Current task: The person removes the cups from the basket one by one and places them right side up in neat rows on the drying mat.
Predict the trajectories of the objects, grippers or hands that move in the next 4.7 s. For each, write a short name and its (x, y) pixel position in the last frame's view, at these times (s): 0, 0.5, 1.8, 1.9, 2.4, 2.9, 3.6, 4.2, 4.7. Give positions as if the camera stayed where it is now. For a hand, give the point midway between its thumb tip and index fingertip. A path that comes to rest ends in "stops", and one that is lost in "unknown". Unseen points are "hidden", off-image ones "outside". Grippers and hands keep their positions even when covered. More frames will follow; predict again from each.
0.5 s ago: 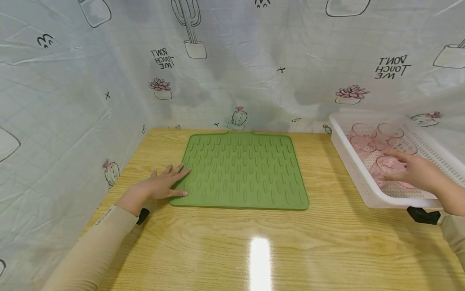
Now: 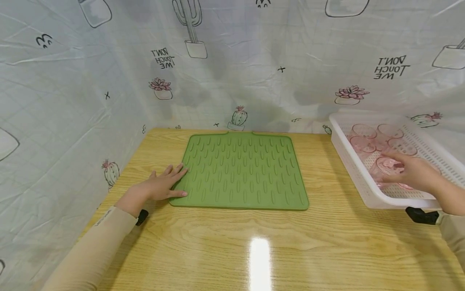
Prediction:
clear pink cup: (385, 171) (385, 172) (385, 169) (385, 169) (389, 169) (389, 169) (391, 166) (391, 159) (385, 149)
right hand: (381, 168) (383, 165) (382, 167) (384, 166) (383, 163) (384, 163) (387, 160) (384, 153) (378, 142)

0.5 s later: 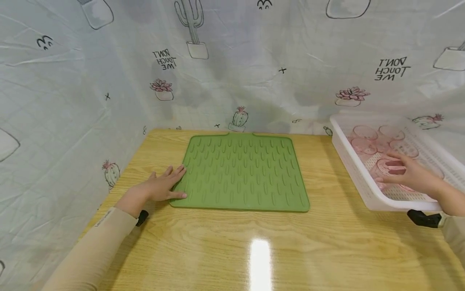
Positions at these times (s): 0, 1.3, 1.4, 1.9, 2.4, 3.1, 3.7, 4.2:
clear pink cup: (386, 173) (386, 171) (386, 170) (390, 170) (390, 170) (391, 167) (392, 160) (385, 150)
right hand: (384, 166) (384, 168) (385, 167) (384, 164) (385, 164) (388, 161) (385, 154) (379, 144)

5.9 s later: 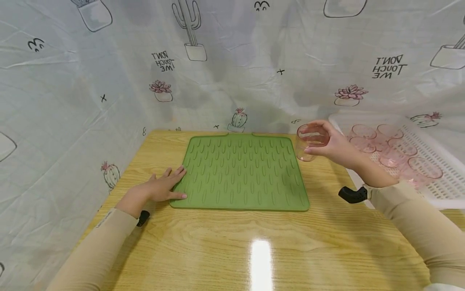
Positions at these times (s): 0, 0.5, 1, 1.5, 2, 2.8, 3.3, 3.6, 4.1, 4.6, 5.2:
clear pink cup: (310, 142) (294, 145) (278, 150) (268, 151) (259, 150) (237, 153) (229, 151) (224, 153) (220, 150) stops
right hand: (303, 138) (287, 142) (272, 146) (261, 147) (252, 146) (231, 148) (223, 146) (218, 148) (214, 145) stops

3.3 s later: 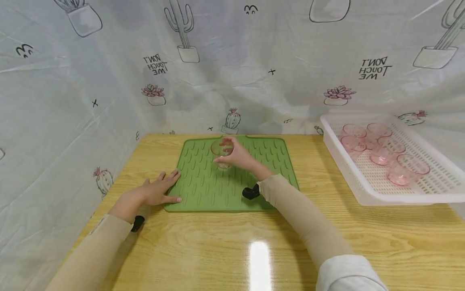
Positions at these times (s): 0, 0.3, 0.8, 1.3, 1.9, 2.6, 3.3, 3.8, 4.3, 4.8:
clear pink cup: (222, 153) (217, 155) (214, 152) stops
right hand: (216, 148) (211, 150) (207, 147) (207, 145) (207, 144) (208, 143) (215, 143) (223, 138) (228, 133) (251, 128)

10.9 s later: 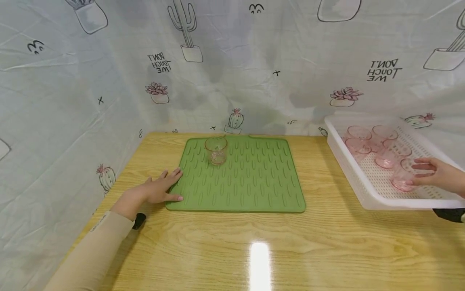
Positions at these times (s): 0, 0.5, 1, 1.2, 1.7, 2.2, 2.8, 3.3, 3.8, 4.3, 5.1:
clear pink cup: hidden hidden (414, 172) (418, 170) (420, 168) (422, 164) (405, 151) (385, 145) (363, 137) (338, 137) (302, 143)

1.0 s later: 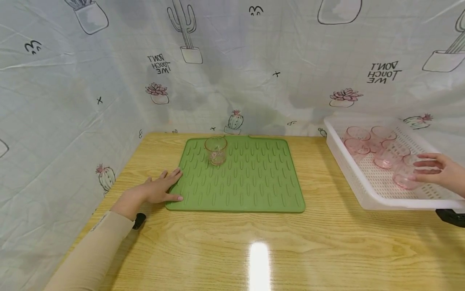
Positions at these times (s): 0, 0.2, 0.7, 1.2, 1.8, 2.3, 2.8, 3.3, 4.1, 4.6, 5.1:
clear pink cup: (413, 172) (416, 170) (419, 169) (421, 165) (405, 153) (385, 146) (363, 139) (339, 139) (302, 145) (283, 146) (271, 146)
right hand: (410, 164) (415, 162) (417, 159) (421, 157) (401, 145) (379, 139) (358, 133) (333, 132) (296, 140) (276, 141) (264, 141)

